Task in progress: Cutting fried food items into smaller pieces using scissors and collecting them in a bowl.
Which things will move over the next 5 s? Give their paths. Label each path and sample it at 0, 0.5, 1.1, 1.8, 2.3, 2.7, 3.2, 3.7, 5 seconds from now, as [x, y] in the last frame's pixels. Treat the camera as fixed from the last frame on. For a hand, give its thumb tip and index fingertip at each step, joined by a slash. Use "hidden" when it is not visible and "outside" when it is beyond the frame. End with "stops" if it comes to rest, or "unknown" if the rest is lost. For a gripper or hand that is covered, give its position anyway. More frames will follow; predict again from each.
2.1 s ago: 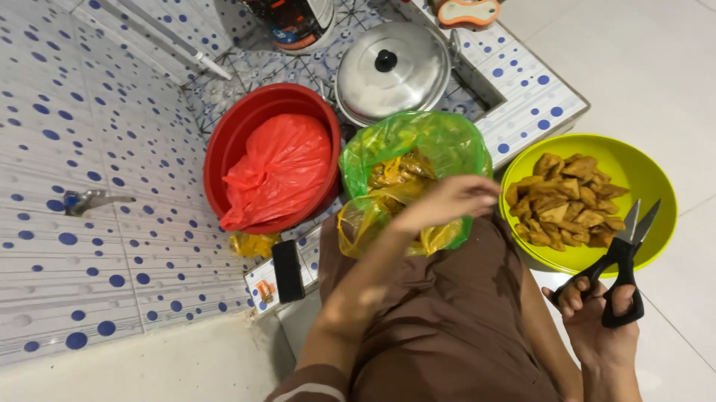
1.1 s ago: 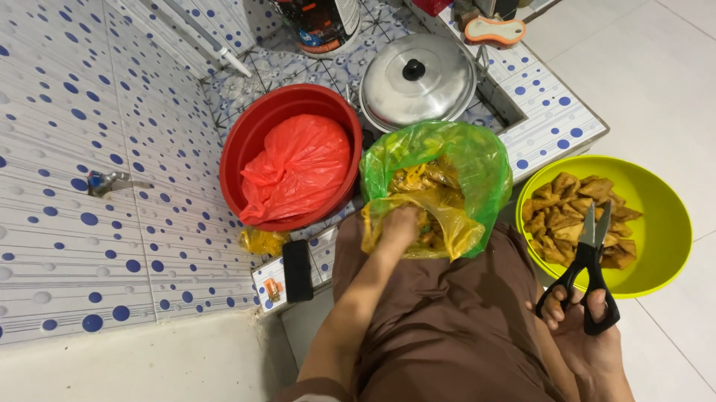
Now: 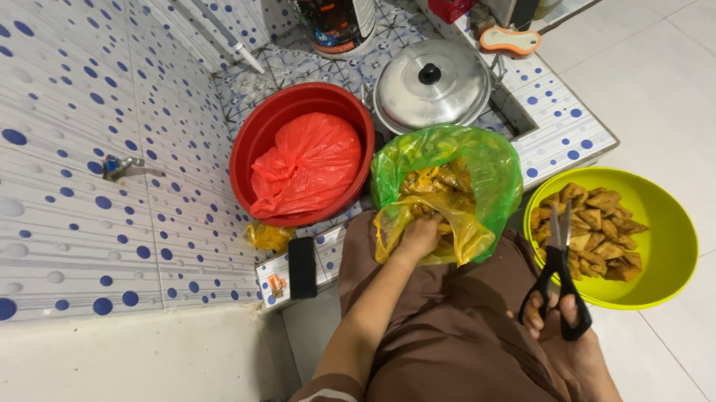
black-handled scissors: [556, 261] [469, 302] [459, 309] [459, 312] [464, 303] [464, 303] [468, 297] [476, 299] [657, 262]
fried tofu piece: hidden [410, 235] [414, 232] [417, 235] [430, 240] [430, 242] [440, 254] [436, 249] hidden
left hand: [433, 232]/[439, 218] [396, 236]/[408, 223] [405, 239]/[411, 223] [407, 242]/[414, 226] [422, 250]/[428, 230] [422, 249]/[427, 230] [431, 262]/[440, 241] [426, 254]/[436, 233] [455, 219]/[457, 219]
right hand: [570, 298]/[542, 304] [488, 351]/[472, 341] [479, 353]/[471, 356] [487, 353]/[471, 353] [484, 345]/[475, 352] [480, 344]/[475, 349] [487, 335]/[478, 351] [515, 332]/[484, 348] [687, 309]/[618, 304]

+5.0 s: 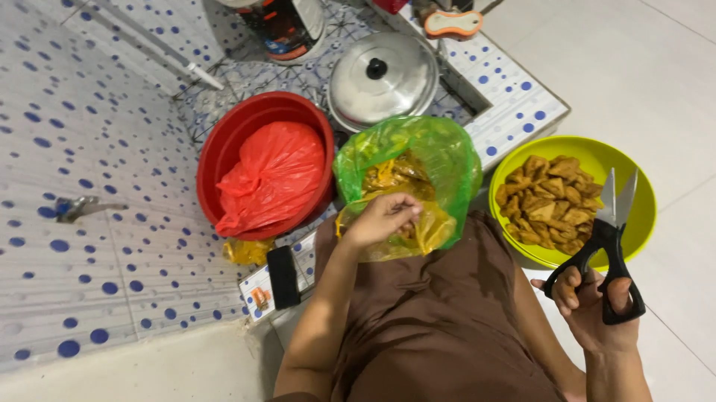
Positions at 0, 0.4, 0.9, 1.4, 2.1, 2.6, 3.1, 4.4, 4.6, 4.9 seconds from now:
black-handled scissors: [605, 239] [578, 246] [568, 249] [457, 290] [437, 307] stops
left hand: [417, 215]/[420, 214] [411, 229]/[411, 230] [409, 230]/[404, 228] [373, 240]/[385, 219] [375, 241]/[380, 221] [374, 241]/[378, 225] [376, 244]/[380, 224] [383, 248]/[381, 227] [388, 250]/[387, 230] [391, 252]/[388, 229]
right hand: [634, 283]/[575, 284] [605, 289]/[559, 292] [592, 292]/[546, 298] [471, 325]/[461, 328] [451, 343]/[451, 349] [457, 340]/[451, 345] [458, 336]/[454, 345] [455, 338]/[456, 349] [459, 338]/[453, 349] [462, 328]/[457, 350]

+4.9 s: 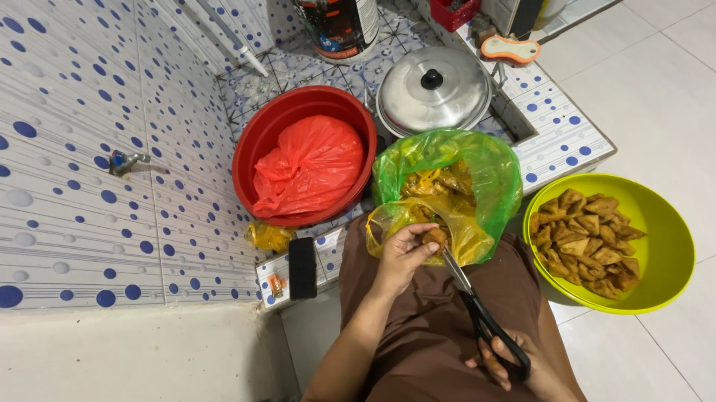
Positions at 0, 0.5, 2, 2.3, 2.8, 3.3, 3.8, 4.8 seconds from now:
black-handled scissors: [473, 306] [476, 306] [480, 296] [481, 296] [616, 273] outside [670, 266] [616, 271]
fried tofu piece: [435, 239] [441, 238] [451, 251] [448, 251] [489, 228] [592, 227] hidden hidden
left hand: [435, 249]/[435, 226] [440, 251]/[442, 228] [447, 257]/[449, 239] [445, 255]/[449, 236] [485, 235]/[494, 216] [583, 240]/[596, 225] [436, 222]/[439, 219] [438, 222]/[437, 219]
right hand: [498, 334]/[488, 356] [491, 341]/[492, 354] [497, 332]/[492, 348] [503, 332]/[491, 346] [652, 332]/[614, 323] outside/[680, 323] [700, 306]/[633, 307] [642, 302]/[593, 313]

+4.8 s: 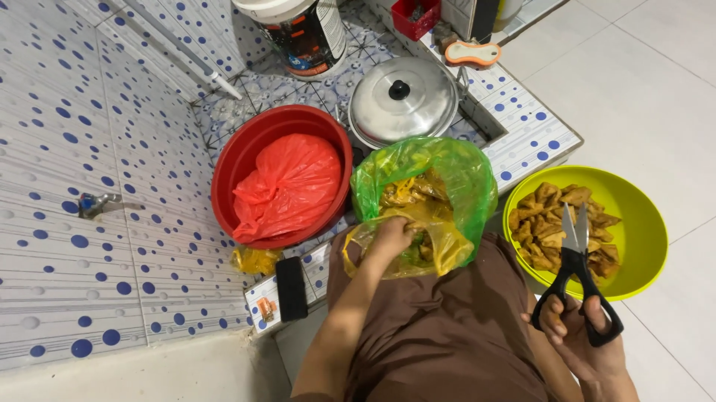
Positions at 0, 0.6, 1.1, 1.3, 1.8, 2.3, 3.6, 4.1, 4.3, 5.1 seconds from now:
black-handled scissors: [573, 266] [470, 305] [472, 318] [469, 319] [461, 319] [474, 312] [461, 316] stops
left hand: [410, 231]/[410, 228] [401, 260]/[404, 241] [392, 251]/[398, 236] [392, 249]/[401, 231] [399, 253]/[406, 239] [412, 261]/[400, 229] [401, 254]/[401, 247] [410, 262]/[413, 247] [415, 264]/[418, 246] [409, 259]/[411, 249]
right hand: [598, 294]/[557, 309] [492, 343]/[480, 348] [497, 364]/[482, 360] [495, 364]/[477, 362] [490, 365]/[477, 367] [505, 355]/[484, 365] [490, 358]/[477, 365] [491, 350]/[481, 365] [493, 347]/[480, 363] [481, 349]/[474, 361]

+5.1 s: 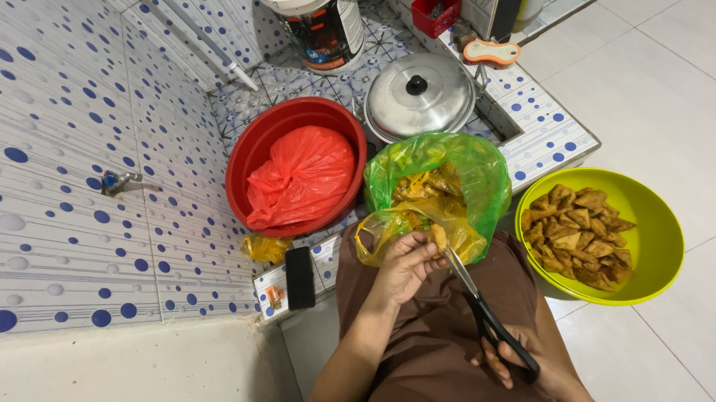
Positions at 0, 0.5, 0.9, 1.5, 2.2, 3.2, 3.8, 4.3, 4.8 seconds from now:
black-handled scissors: [479, 306] [478, 298] [487, 299] outside [640, 282] [615, 288] [544, 274] [480, 307] [466, 319]
fried tofu piece: [439, 238] [447, 247] [450, 250] [524, 263] hidden hidden hidden hidden hidden
left hand: [430, 249]/[433, 239] [439, 256]/[440, 248] [440, 253]/[445, 248] [517, 259]/[520, 255] [431, 236]/[434, 236] [429, 226]/[427, 218] [397, 242]/[405, 235] [399, 249]/[411, 232] [403, 248]/[408, 229]
right hand: [499, 342]/[491, 354] [496, 331]/[491, 345] [522, 330]/[498, 350] outside [673, 286]/[651, 297] [638, 295]/[626, 304] [552, 318]/[534, 320] [503, 349]/[482, 352] [497, 363]/[483, 363]

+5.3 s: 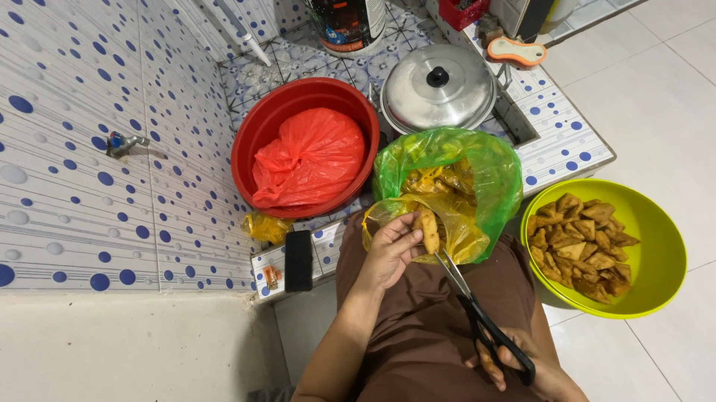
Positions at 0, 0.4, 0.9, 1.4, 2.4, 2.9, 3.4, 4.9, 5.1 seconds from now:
black-handled scissors: [471, 309] [473, 306] [473, 299] [481, 298] [636, 185] [531, 182] [450, 179] [546, 283] [545, 277]
fried tofu piece: [428, 231] [434, 233] [444, 237] [455, 251] [543, 231] hidden hidden hidden hidden
left hand: [417, 235]/[422, 216] [424, 238]/[429, 216] [435, 243]/[441, 222] [444, 252]/[449, 232] [540, 226]/[541, 207] [640, 170]/[659, 109] outside [427, 220]/[440, 208] [419, 228]/[415, 203]
right hand: [501, 346]/[485, 357] [503, 342]/[487, 354] [491, 337]/[483, 346] [506, 340]/[486, 344] [634, 229]/[658, 228] [526, 195]/[538, 197] [460, 196]/[465, 187] [532, 288]/[526, 290] [523, 292]/[525, 290]

